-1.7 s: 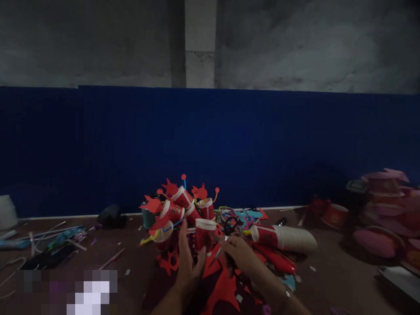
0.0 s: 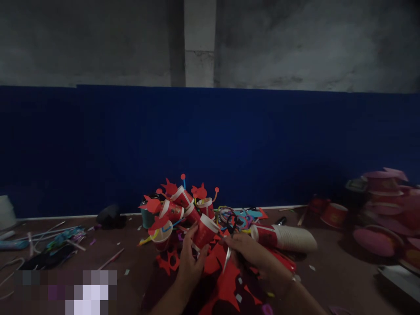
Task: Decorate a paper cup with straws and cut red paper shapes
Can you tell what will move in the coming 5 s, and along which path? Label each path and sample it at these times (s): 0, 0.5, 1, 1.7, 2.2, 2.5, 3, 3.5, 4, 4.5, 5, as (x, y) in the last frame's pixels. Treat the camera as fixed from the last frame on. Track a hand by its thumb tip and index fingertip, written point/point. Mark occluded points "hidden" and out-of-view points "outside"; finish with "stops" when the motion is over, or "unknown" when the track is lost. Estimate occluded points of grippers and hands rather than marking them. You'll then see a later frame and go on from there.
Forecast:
red paper cup: (205, 233) (203, 231) (206, 234) (202, 234) (210, 242) (207, 240) (208, 242) (201, 240) (202, 240) (201, 238) (199, 236)
black-handled scissors: (229, 243) (226, 228) (226, 230) (229, 225) (224, 230) (222, 234) (219, 238) (223, 232) (221, 234) (218, 236) (217, 239)
left hand: (204, 245)/(197, 227) (203, 242)/(193, 223) (204, 244)/(197, 224) (190, 235)/(190, 227) (213, 253)/(205, 229) (213, 251)/(204, 228) (212, 253)/(205, 233) (205, 243)/(195, 234) (202, 243)/(199, 235) (203, 243)/(203, 240) (199, 242)/(201, 238)
right hand: (222, 237)/(223, 249) (224, 235)/(221, 246) (225, 239)/(227, 253) (225, 230)/(223, 229) (218, 241)/(221, 245) (219, 246)/(220, 250) (217, 245)/(218, 257) (224, 241)/(227, 255) (226, 243)/(226, 253) (225, 245)/(225, 255) (222, 246)/(223, 257)

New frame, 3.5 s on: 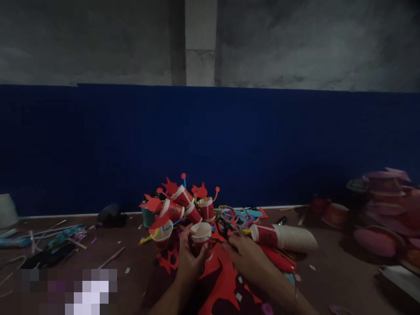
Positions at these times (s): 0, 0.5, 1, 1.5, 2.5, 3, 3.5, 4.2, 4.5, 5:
black-handled scissors: (224, 231) (222, 233) (219, 236) (218, 238) (220, 255) (223, 252) (217, 241) (216, 241) (216, 241) (220, 256)
left hand: (205, 242)/(195, 233) (202, 242)/(199, 234) (203, 242)/(203, 239) (199, 241)/(201, 237) (198, 241)/(200, 238) (200, 242)/(202, 239) (200, 241)/(199, 235) (201, 241)/(199, 234) (200, 241)/(199, 234) (203, 245)/(205, 238)
right hand: (225, 240)/(228, 254) (227, 242)/(227, 252) (226, 245)/(226, 255) (222, 245)/(223, 256) (218, 247)/(214, 259) (220, 246)/(216, 260) (220, 245)/(218, 248) (220, 245)/(219, 249) (220, 246)/(218, 248) (217, 247)/(211, 259)

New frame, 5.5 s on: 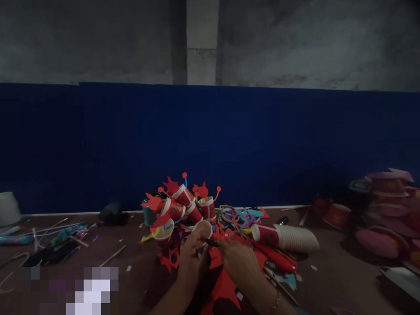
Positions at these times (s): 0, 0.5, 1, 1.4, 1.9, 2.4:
left hand: (206, 244)/(203, 229) (205, 240)/(194, 223) (205, 240)/(197, 224) (207, 239)/(197, 223) (208, 242)/(198, 224) (209, 243)/(202, 224)
right hand: (223, 245)/(218, 247) (217, 238)/(213, 248) (227, 243)/(218, 235) (227, 241)/(221, 236) (226, 246)/(220, 239) (229, 245)/(224, 246)

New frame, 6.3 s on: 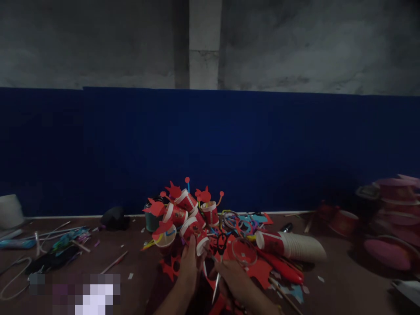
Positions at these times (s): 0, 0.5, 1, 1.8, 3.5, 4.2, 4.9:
red paper cup: (196, 236) (196, 237) (196, 238) (196, 238) (206, 236) stops
black-handled scissors: (219, 267) (218, 270) (220, 263) (221, 260) (221, 266) (222, 254) (220, 246)
right hand: (219, 262)/(214, 278) (215, 261)/(211, 280) (219, 262)/(215, 278) (219, 262)/(215, 278) (215, 254)/(219, 278) (219, 256)/(220, 276) (220, 257)/(219, 270)

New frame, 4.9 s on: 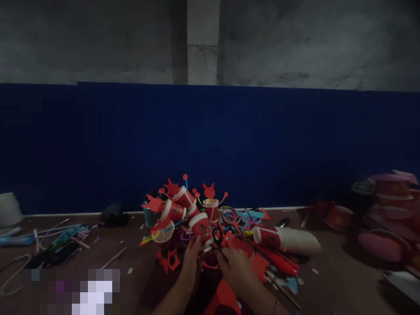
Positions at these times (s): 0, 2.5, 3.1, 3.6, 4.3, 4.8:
red paper cup: (202, 231) (214, 250) (214, 248) (215, 250) (217, 252) (210, 249)
red paper sheet with cut-outs: (256, 264) (256, 264) (256, 264) (241, 264) (237, 258) (233, 249)
left hand: (202, 236)/(202, 233) (216, 260)/(207, 234) (218, 261)/(206, 232) (220, 265)/(210, 237) (217, 265)/(210, 238) (209, 248)/(197, 230)

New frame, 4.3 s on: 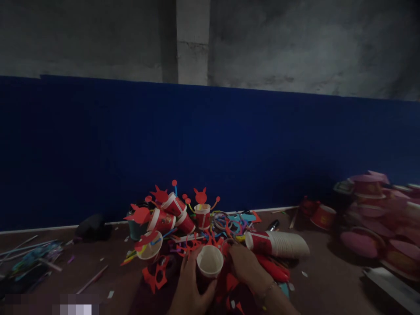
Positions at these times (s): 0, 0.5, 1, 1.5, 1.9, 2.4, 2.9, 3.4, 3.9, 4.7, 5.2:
red paper cup: (209, 264) (201, 261) (199, 254) (207, 255) (206, 255) (206, 251) (207, 249) (208, 247) (211, 245) (208, 251) (208, 251)
red paper sheet with cut-outs: (230, 273) (222, 283) stops
left hand: (209, 279)/(202, 249) (200, 261)/(187, 240) (203, 262)/(186, 240) (206, 272)/(196, 245) (211, 274)/(194, 241) (206, 268)/(199, 244) (206, 269)/(197, 241) (205, 266)/(194, 244) (201, 267)/(198, 250) (191, 260)/(191, 248) (199, 269)/(191, 287)
right hand: (234, 260)/(227, 256) (230, 246)/(226, 246) (219, 262)/(212, 239) (210, 265)/(207, 242) (206, 268)/(205, 238) (210, 265)/(207, 240) (207, 261)/(207, 241) (206, 259)/(203, 242) (216, 234)/(210, 244) (221, 255)/(213, 240) (233, 256)/(226, 251)

